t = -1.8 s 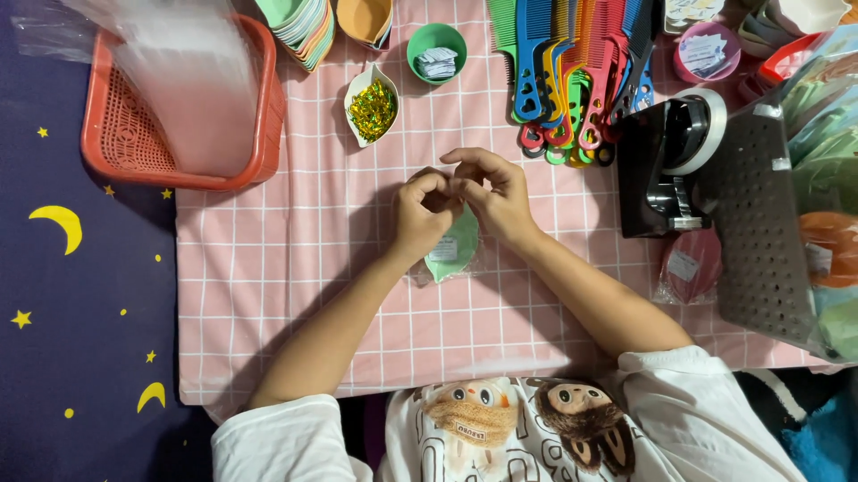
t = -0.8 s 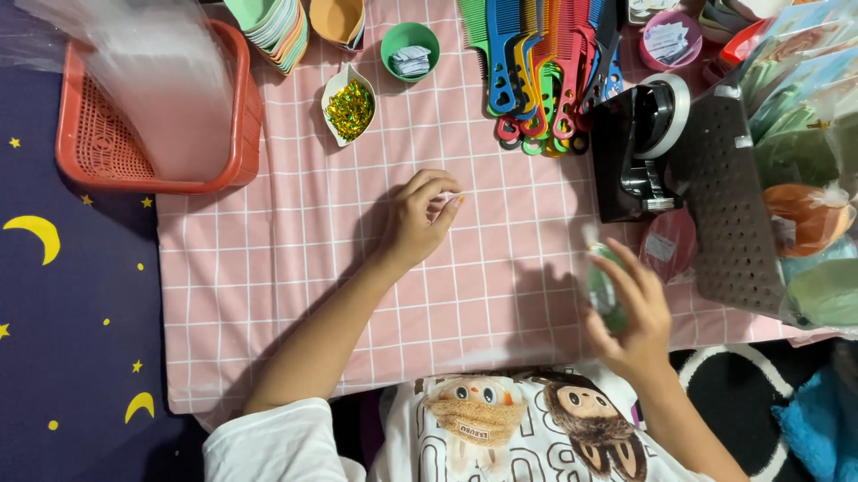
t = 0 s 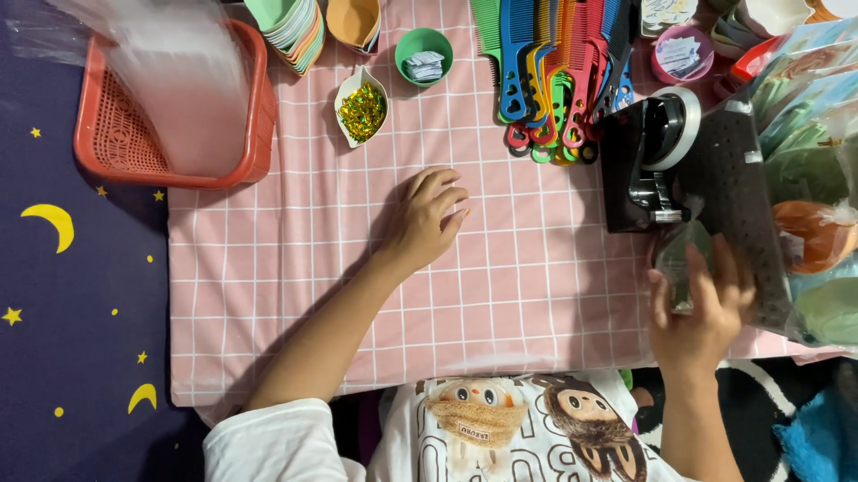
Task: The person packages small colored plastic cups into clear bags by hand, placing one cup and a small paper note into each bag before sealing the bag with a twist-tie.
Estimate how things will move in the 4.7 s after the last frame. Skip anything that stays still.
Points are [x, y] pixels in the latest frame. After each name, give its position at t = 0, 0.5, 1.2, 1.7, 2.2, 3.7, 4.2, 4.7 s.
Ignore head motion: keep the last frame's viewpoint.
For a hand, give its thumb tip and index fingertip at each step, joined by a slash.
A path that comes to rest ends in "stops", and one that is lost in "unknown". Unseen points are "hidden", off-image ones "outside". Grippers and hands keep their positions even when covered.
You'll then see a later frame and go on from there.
clear plastic bag: hidden hidden hidden [168, 62] hidden [531, 233] [535, 247] [522, 239]
left hand: [464, 209]/[465, 198] [463, 209]/[461, 190] [199, 108]/[172, 67] [123, 57]/[137, 38] unknown
right hand: [659, 270]/[685, 250] [542, 252]/[540, 215] [503, 249]/[496, 213] [503, 250]/[497, 213] [516, 256]/[502, 219] [546, 181]/[551, 183] [566, 191]/[568, 205] [555, 186]/[557, 197]

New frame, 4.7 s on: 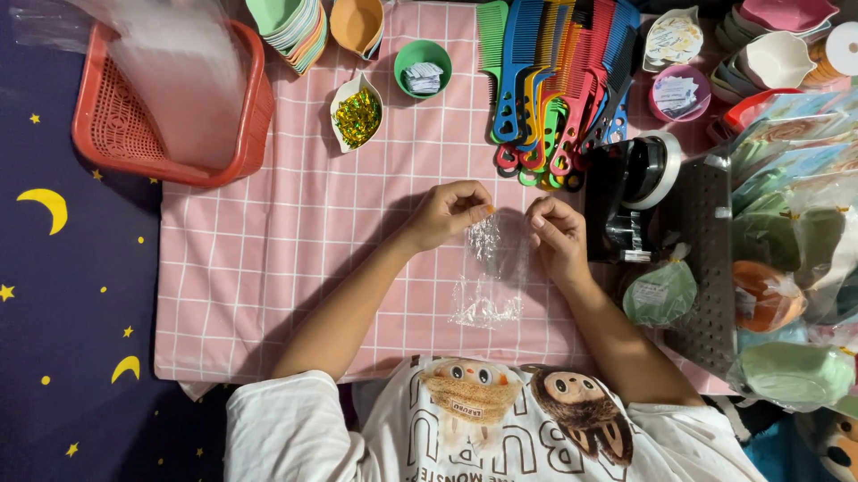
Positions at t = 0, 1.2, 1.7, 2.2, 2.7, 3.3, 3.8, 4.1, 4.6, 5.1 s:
clear plastic bag: [491, 268] [486, 256] [488, 267] [488, 267] [482, 285] [484, 287] [486, 291] [486, 287] [488, 277] [478, 268]
orange leaf-shaped cup: [357, 23] [353, 6] [491, 145] [516, 210] [539, 236] [551, 220] [539, 222] [525, 227] [502, 211] [497, 201]
left hand: [494, 207]/[491, 211] [349, 53]/[364, 32] [446, 155]/[457, 169] [475, 204]/[491, 219] [499, 238]/[508, 225] [496, 245]/[497, 245] [498, 254]/[491, 234] [504, 246]/[497, 213] [490, 216]/[494, 179] [470, 182]/[472, 164]
right hand: [533, 216]/[534, 225] [513, 217]/[515, 222] [535, 211]/[513, 199] [533, 207]/[527, 192] [563, 205]/[525, 209] [592, 195]/[561, 198] [575, 202]/[555, 185] [548, 204]/[529, 189] [503, 237]/[523, 172] [512, 219]/[521, 175]

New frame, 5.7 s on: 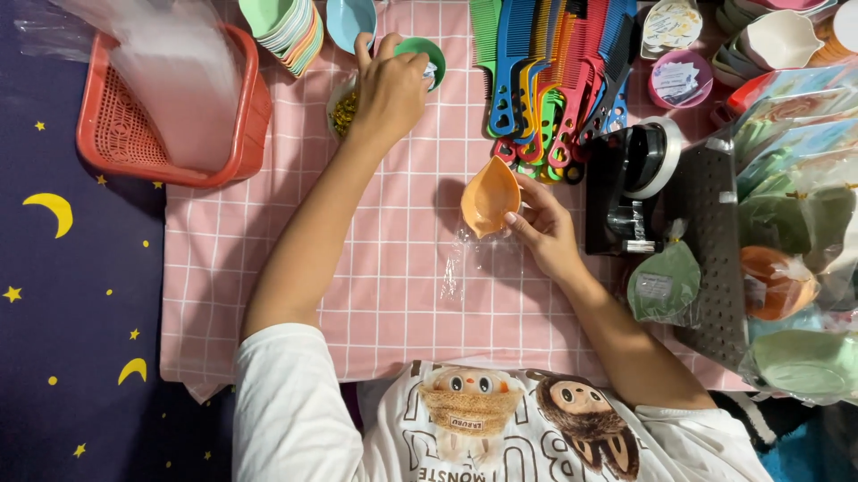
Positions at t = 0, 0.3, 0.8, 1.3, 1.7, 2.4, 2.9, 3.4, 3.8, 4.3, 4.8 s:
clear plastic bag: [479, 260] [481, 260] [483, 257] [484, 261] [485, 261] [487, 263] [478, 256] [480, 248] [483, 253] [478, 251] [468, 241]
orange leaf-shaped cup: [491, 198] [491, 199] [492, 199] [492, 199] [494, 205] [499, 204] [503, 191] [499, 199] [505, 211] [490, 234] [474, 235]
small white paper note: hidden hidden hidden [472, 167] [499, 184] [496, 205] [497, 194] [497, 202] [499, 214] [486, 235] [468, 234]
left hand: [419, 77]/[420, 77] [414, 69]/[422, 81] [452, 142]/[451, 146] [471, 174]/[464, 172] [487, 174]/[516, 165] [488, 187]/[508, 196] [490, 203]/[494, 171] [494, 192]/[508, 154] [495, 197]/[502, 175] [500, 200]/[490, 191] [503, 190]/[491, 184]
right hand: [506, 216]/[512, 176] [507, 216]/[511, 177] [508, 214]/[513, 174] [508, 213]/[512, 174] [508, 213]/[512, 174] [508, 214]/[512, 174] [515, 208]/[533, 156] [523, 208]/[528, 176] [527, 212]/[532, 167] [509, 218]/[505, 191] [501, 213]/[503, 206]

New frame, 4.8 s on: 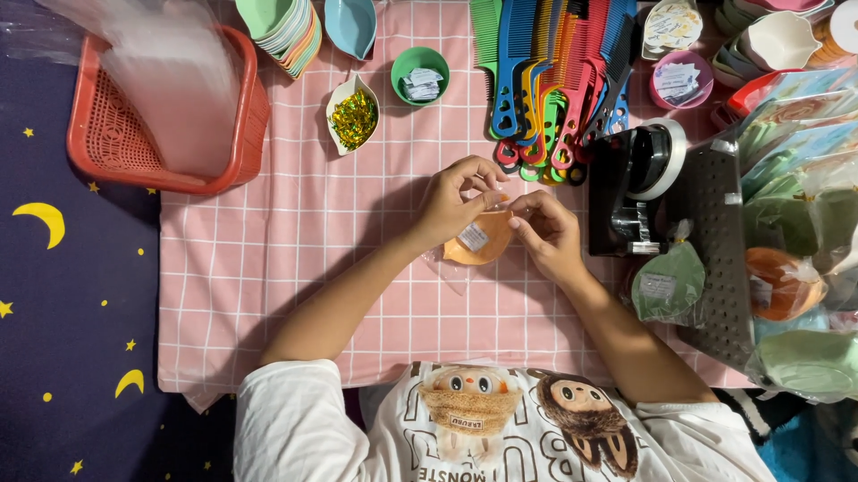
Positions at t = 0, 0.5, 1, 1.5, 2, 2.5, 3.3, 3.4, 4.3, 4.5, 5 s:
clear plastic bag: [473, 245] [472, 241] [474, 237] [475, 224] [497, 220] [495, 231] [509, 247] [508, 249] [508, 255] stops
orange leaf-shaped cup: [479, 238] [469, 243] [475, 232] [478, 217] [499, 222] [495, 234] [507, 253] [507, 256] [511, 264] stops
small white paper note: [472, 237] [464, 243] [471, 233] [475, 218] [493, 224] [487, 236] [506, 255] [507, 256] [509, 264] stops
left hand: [508, 192]/[495, 187] [503, 183]/[494, 176] [491, 205]/[503, 200] [494, 191]/[496, 181] [496, 174]/[493, 175] [511, 194]/[510, 188] [516, 204]/[520, 201] [513, 202]/[519, 201] [511, 212]/[510, 202] stops
right hand: [505, 215]/[507, 209] [514, 208]/[512, 210] [540, 202]/[547, 191] [555, 199]/[574, 169] [530, 194]/[515, 184] [535, 192]/[512, 192] [528, 205]/[509, 218] [519, 211]/[511, 222] [514, 217]/[511, 231] [511, 221]/[508, 232] [494, 237]/[502, 231]

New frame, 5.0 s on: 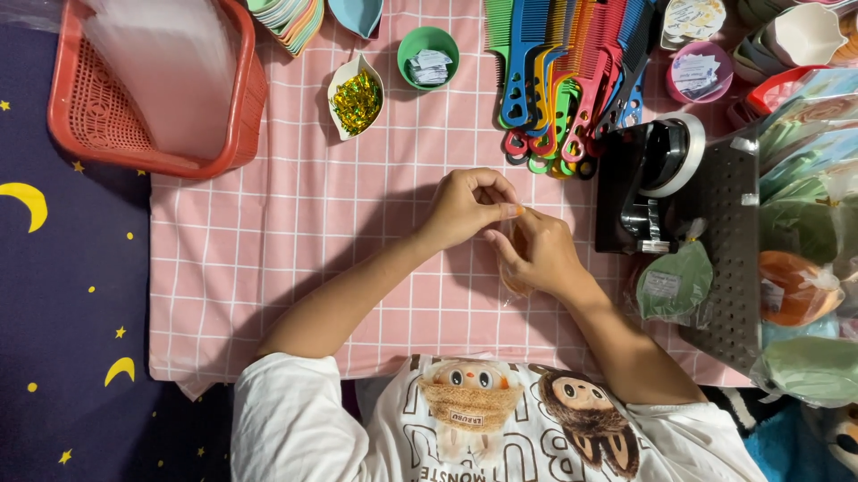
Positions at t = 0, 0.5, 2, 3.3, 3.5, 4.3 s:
gold twist tie: hidden hidden hidden hidden [353, 73] [536, 204]
left hand: [520, 210]/[519, 198] [363, 95]/[370, 99] [336, 91]/[351, 85] [358, 86]/[361, 88] [352, 77]/[352, 71] [525, 234]/[540, 207]
right hand: [501, 232]/[509, 225] [517, 213]/[520, 235] [520, 209]/[522, 238] [517, 210]/[521, 239] [519, 209]/[516, 239] [522, 221]/[531, 207]

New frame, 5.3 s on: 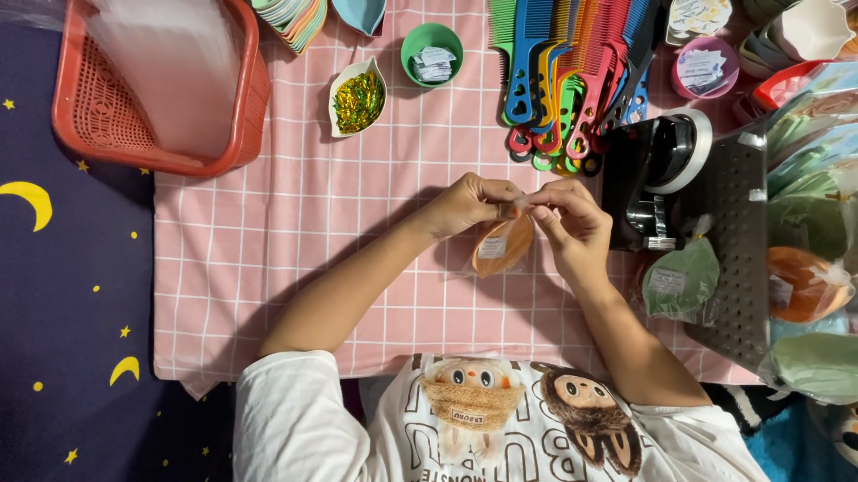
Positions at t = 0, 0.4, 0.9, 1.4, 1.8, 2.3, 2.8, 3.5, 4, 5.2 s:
clear plastic bag: [501, 244] [502, 237] [500, 231] [508, 238] [497, 252] [489, 246] [499, 236] [514, 246] hidden [479, 161]
orange leaf-shaped cup: [503, 245] [505, 239] [502, 232] [509, 240] [497, 255] [489, 248] [501, 236] [515, 243] hidden [480, 160]
small white paper note: [492, 248] [494, 243] [490, 236] [500, 244] [489, 255] [479, 248] [489, 238] hidden hidden [474, 178]
gold twist tie: [523, 204] [528, 201] [520, 196] [520, 205] [518, 226] [517, 219] [521, 201] [527, 197] [533, 187] [474, 112]
left hand: [526, 213]/[530, 208] [526, 207]/[528, 190] [523, 195]/[519, 178] [525, 204]/[515, 181] [522, 230]/[524, 186] [517, 222]/[518, 176] [515, 205]/[519, 176] [517, 208]/[531, 203] [525, 209]/[547, 193] [473, 111]/[491, 115]
right hand: [531, 207]/[530, 196] [537, 202]/[549, 193] [528, 203]/[544, 179] [525, 212]/[543, 178] [508, 231]/[515, 203] [512, 221]/[516, 215] [521, 203]/[527, 200] [518, 201]/[529, 198] [536, 187]/[540, 178] [500, 179]/[501, 183]

